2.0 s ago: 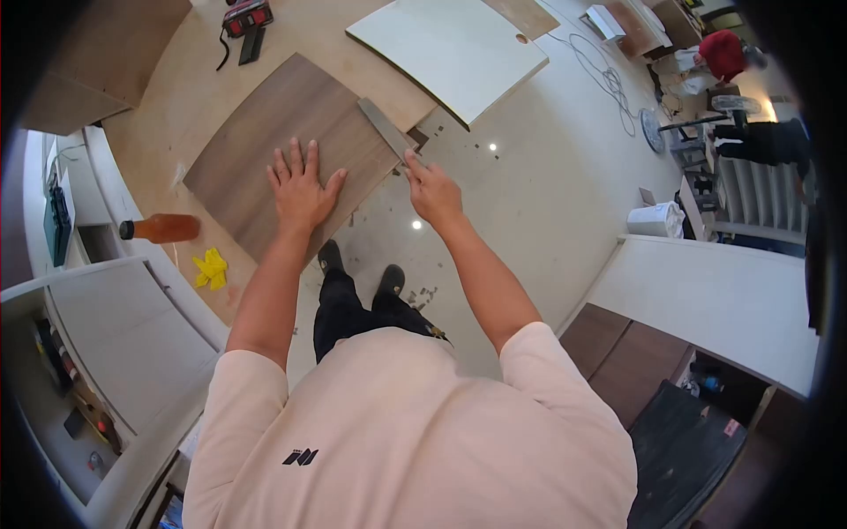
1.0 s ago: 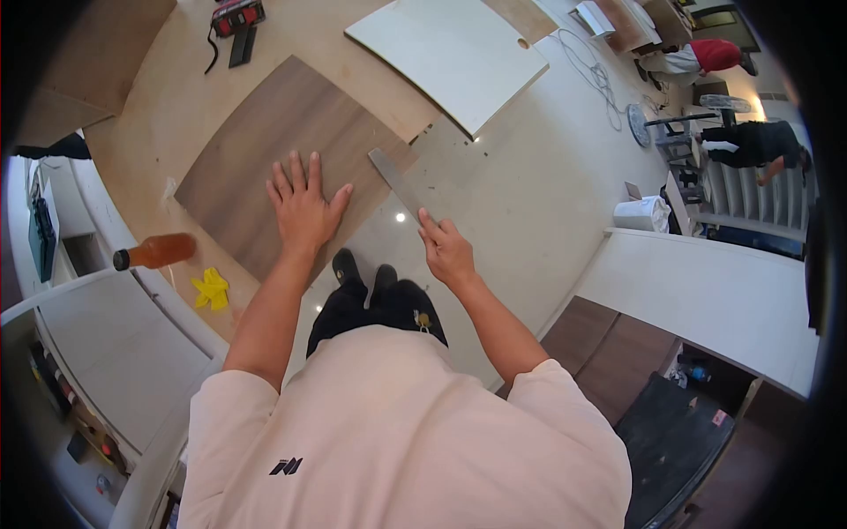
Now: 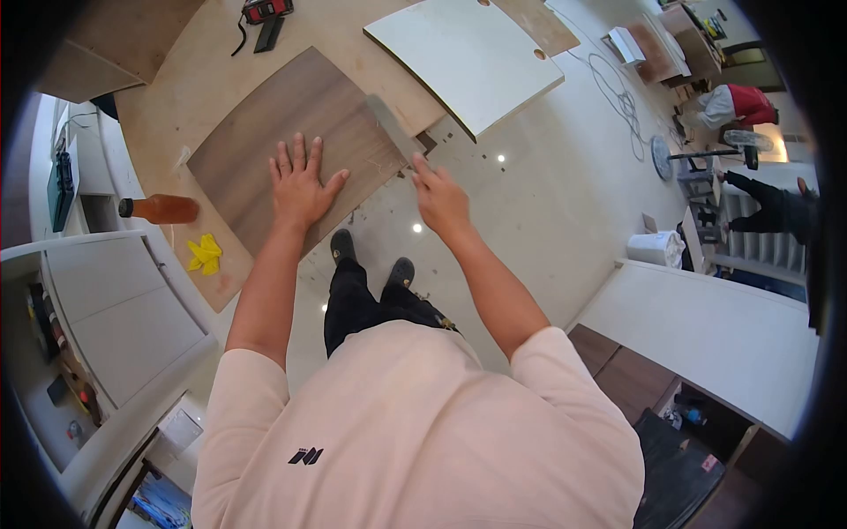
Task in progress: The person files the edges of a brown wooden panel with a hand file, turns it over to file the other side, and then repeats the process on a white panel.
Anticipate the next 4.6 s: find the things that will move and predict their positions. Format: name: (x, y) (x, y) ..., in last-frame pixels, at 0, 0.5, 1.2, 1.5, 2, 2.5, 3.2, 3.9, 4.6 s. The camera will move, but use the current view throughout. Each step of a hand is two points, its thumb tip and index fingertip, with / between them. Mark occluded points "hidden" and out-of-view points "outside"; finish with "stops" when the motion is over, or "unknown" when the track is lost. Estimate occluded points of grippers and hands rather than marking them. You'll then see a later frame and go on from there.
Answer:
metal hand file with black and yellow handle: (404, 144) (458, 182) (429, 145) (441, 180) (460, 196) (460, 203) (421, 147) (424, 168) (423, 177)
right hand: (414, 178)/(413, 157) (459, 219)/(463, 195) (435, 182)/(438, 161) (447, 214)/(449, 193) (465, 231)/(469, 208) (461, 239)/(467, 216) (431, 181)/(429, 161) (434, 197)/(431, 178) (432, 206)/(430, 185)

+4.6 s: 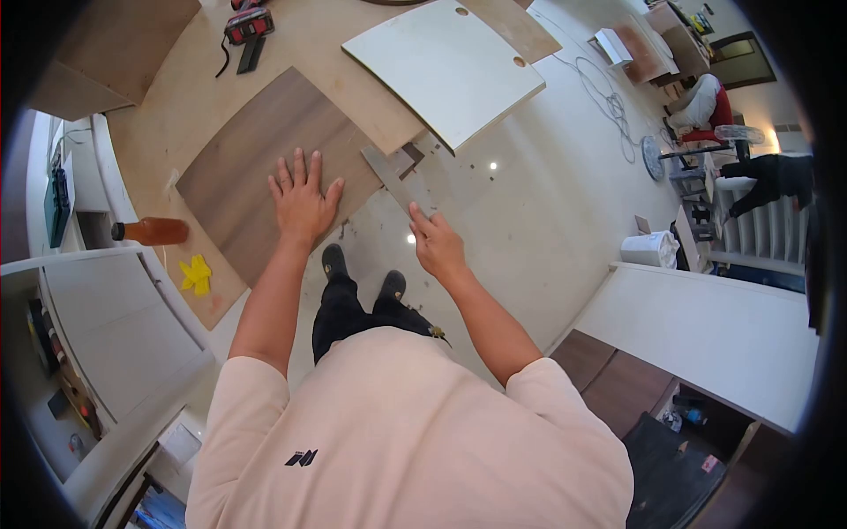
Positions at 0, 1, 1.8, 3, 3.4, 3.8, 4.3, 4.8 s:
metal hand file with black and yellow handle: (401, 194) (381, 159) (395, 156) (388, 147) (424, 142) (329, 171) (305, 241) (377, 294)
right hand: (411, 222)/(408, 202) (394, 190)/(390, 169) (406, 185)/(403, 165) (401, 174)/(397, 152) (421, 149)/(425, 133) (345, 149)/(335, 147) (375, 169)/(375, 157) (335, 235)/(305, 213)

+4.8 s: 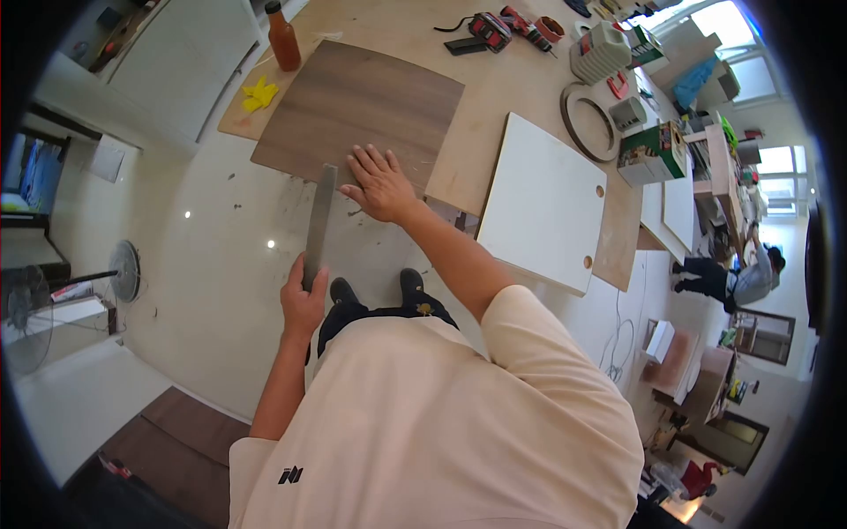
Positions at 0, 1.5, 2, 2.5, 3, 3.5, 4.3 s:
metal hand file with black and yellow handle: (315, 251) (392, 237) (316, 332) (273, 373) (246, 353) (243, 226) (263, 193)
left hand: (325, 270)/(311, 252) (403, 256)/(398, 229) (325, 350)/(305, 333) (283, 379)/(265, 373) (259, 365)/(248, 356) (252, 242)/(232, 227) (276, 198)/(261, 179)
right hand: (346, 190)/(353, 156) (418, 144)/(421, 128) (371, 227)/(380, 181) (353, 226)/(367, 182) (238, 226)/(223, 203) (328, 128)/(335, 101) (328, 127)/(333, 101)

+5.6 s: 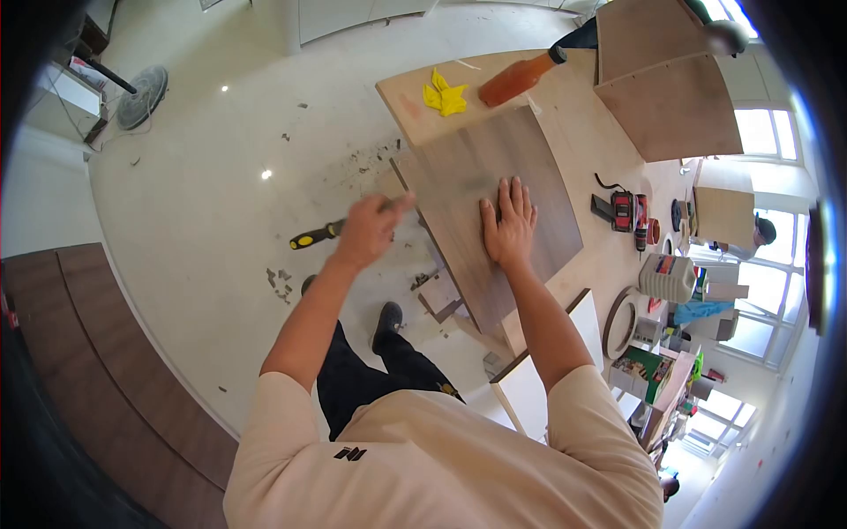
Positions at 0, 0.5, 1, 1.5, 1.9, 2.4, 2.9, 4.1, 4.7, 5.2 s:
metal hand file with black and yellow handle: (390, 209) (445, 278) (446, 301) (450, 320) (455, 329) (465, 325) (445, 300) (407, 227) (376, 184) (330, 189)
left hand: (393, 220)/(413, 201) (439, 288)/(455, 272) (444, 309)/(462, 294) (446, 332)/(459, 316) (455, 338)/(469, 324) (455, 329)/(478, 317) (441, 304)/(456, 289) (411, 241)/(427, 219) (379, 194)/(396, 168) (330, 207)/(333, 178)
right hand: (483, 207)/(504, 182) (522, 269)/(536, 219) (529, 274)/(535, 218) (527, 273)/(534, 217) (526, 272)/(534, 217) (528, 273)/(534, 217) (529, 274)/(535, 217) (530, 274)/(536, 218) (531, 273)/(537, 218) (430, 203)/(466, 173)

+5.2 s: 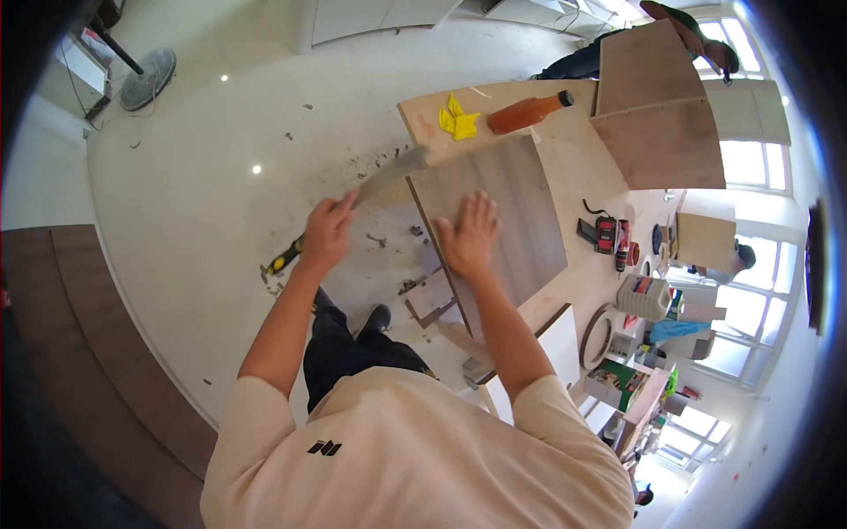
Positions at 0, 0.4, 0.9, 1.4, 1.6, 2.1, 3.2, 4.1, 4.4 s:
metal hand file with black and yellow handle: (352, 200) (250, 276) (286, 271) (317, 273) (329, 280) (363, 308) (441, 322) (387, 316) (405, 315)
left hand: (350, 217)/(356, 190) (253, 299)/(242, 278) (282, 295)/(278, 271) (312, 296)/(310, 271) (323, 304)/(319, 279) (361, 330)/(356, 306) (438, 331)/(450, 316) (389, 326)/(386, 311) (405, 324)/(404, 308)
right hand: (439, 220)/(472, 195) (388, 188)/(421, 146) (431, 249)/(461, 199) (466, 329)/(495, 283) (477, 348)/(497, 304) (473, 334)/(487, 303) (507, 305)/(520, 275) (462, 310)/(479, 261) (471, 333)/(486, 283)

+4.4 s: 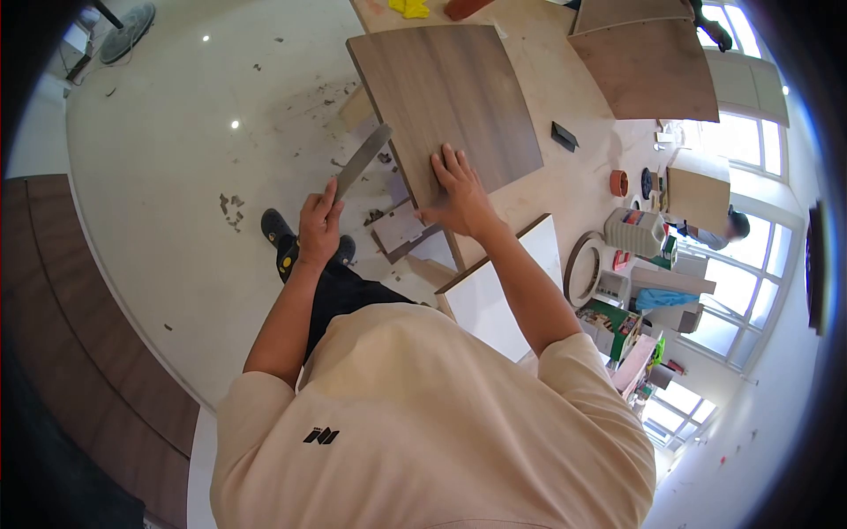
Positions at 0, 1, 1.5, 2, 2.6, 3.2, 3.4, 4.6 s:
metal hand file with black and yellow handle: (339, 189) (336, 179) (335, 161) (289, 182) (326, 119) (334, 98) (308, 110) (278, 117)
left hand: (340, 204)/(336, 177) (336, 197)/(329, 172) (337, 181)/(330, 154) (295, 200)/(282, 176) (332, 133)/(331, 106) (339, 112)/(349, 85) (312, 123)/(320, 97) (282, 131)/(275, 106)
right hand: (421, 215)/(438, 154) (393, 138)/(418, 90) (395, 160)/(413, 98) (367, 96)/(391, 50) (423, 95)/(437, 74) (425, 96)/(436, 74) (399, 113)/(427, 76) (350, 43)/(366, 36)

